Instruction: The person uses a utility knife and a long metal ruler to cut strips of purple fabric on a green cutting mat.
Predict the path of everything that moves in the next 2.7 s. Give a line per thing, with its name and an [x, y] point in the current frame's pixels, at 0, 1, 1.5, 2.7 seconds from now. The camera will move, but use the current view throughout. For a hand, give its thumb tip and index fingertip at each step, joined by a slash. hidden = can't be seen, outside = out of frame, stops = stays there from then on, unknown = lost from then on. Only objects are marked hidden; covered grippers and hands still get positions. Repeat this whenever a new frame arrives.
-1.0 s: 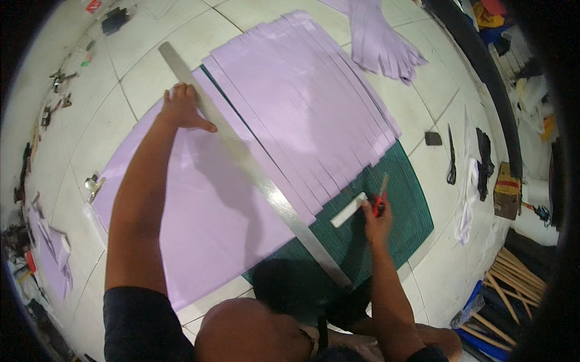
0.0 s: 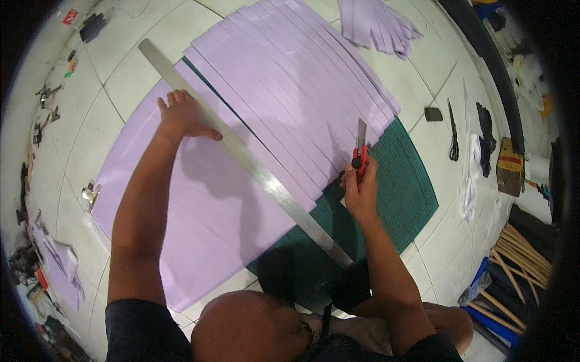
red utility knife: [360, 154] [183, 76] [217, 109] [219, 90]
left hand: [214, 142]/[183, 94] [221, 143]/[196, 90] [219, 142]/[184, 89] [224, 142]/[188, 91]
right hand: [349, 166]/[356, 157] [184, 89]/[195, 83] [228, 128]/[233, 119] [230, 115]/[238, 104]

